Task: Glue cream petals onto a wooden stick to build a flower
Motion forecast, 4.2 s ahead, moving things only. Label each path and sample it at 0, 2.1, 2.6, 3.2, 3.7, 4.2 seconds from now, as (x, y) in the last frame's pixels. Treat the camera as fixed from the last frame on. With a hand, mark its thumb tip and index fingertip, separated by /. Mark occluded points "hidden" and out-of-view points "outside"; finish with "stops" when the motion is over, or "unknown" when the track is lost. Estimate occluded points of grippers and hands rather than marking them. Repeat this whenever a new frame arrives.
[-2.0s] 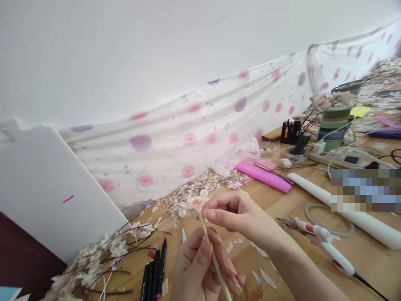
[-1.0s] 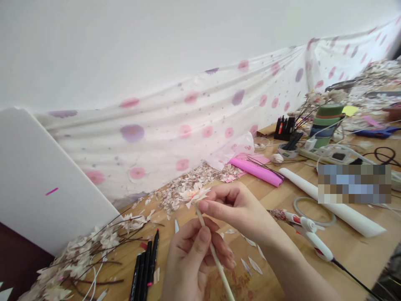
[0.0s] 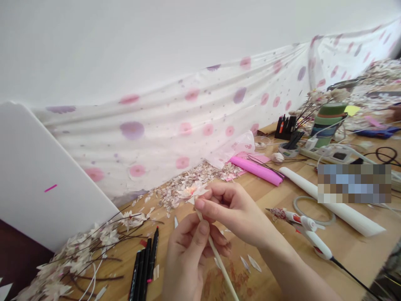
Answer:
cream petal flower on a wooden stick: (197, 207) (183, 206) (178, 215) (179, 281) outside outside
left hand: (208, 217)/(215, 223) (186, 213)/(194, 210) (168, 223)/(178, 203) (177, 294)/(191, 286) outside outside

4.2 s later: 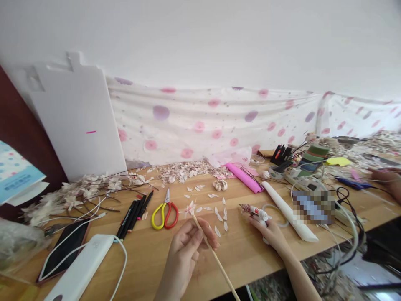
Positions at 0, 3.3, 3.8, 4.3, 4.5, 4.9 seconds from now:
cream petal flower on a wooden stick: (194, 217) hidden (206, 235) (203, 236) (201, 235) (180, 226)
white and red hot glue gun: (258, 215) hidden (241, 266) (238, 260) (237, 258) (246, 248)

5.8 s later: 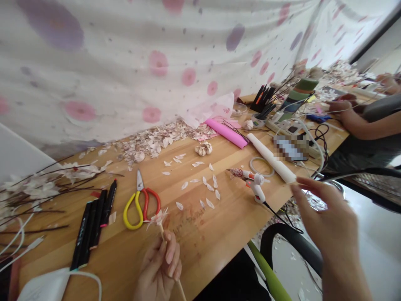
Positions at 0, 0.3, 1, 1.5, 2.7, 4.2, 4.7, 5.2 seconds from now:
cream petal flower on a wooden stick: (160, 226) (157, 225) (158, 226) (157, 227) (161, 224) hidden hidden (166, 126)
cream petal: (210, 203) (210, 203) (194, 205) hidden hidden (175, 128) stops
right hand: (289, 186)/(291, 181) (207, 197)/(209, 202) (190, 199)/(188, 200) (199, 200)/(197, 203) (203, 206)/(204, 208) (174, 112)/(184, 118) (175, 115)/(178, 106) (176, 113)/(185, 110)

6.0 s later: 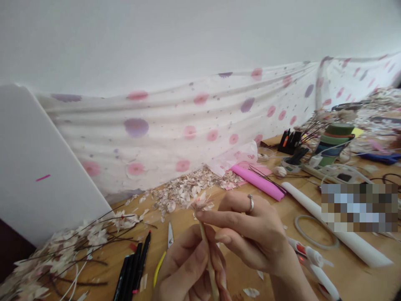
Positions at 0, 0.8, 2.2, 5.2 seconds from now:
cream petal flower on a wooden stick: (200, 216) (197, 214) (204, 214) (95, 253)
left hand: (207, 244)/(215, 243) (205, 244)/(216, 238) (212, 240)/(222, 235) (137, 244)/(156, 253)
right hand: (217, 236)/(197, 218) (224, 234)/(202, 217) (226, 223)/(206, 209) unknown

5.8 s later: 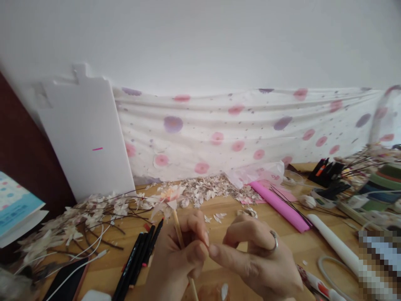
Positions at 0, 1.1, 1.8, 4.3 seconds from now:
cream petal flower on a wooden stick: (172, 207) (162, 210) (156, 219) (201, 202)
left hand: (203, 244)/(205, 254) (205, 267)/(196, 260) (206, 241)/(210, 246) (204, 201)/(209, 227)
right hand: (211, 251)/(226, 254) (216, 263)/(200, 264) (228, 253)/(213, 258) unknown

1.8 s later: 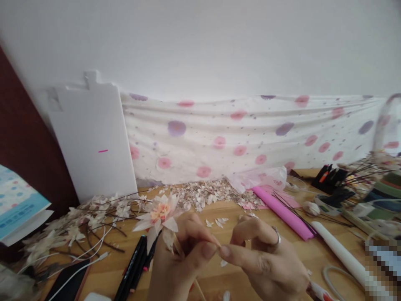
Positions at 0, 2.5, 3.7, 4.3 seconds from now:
cream petal flower on a wooden stick: (163, 221) (204, 205) (215, 206) (218, 208)
left hand: (211, 243)/(215, 249) (208, 205)/(212, 231) (221, 210)/(227, 230) (224, 212)/(227, 237)

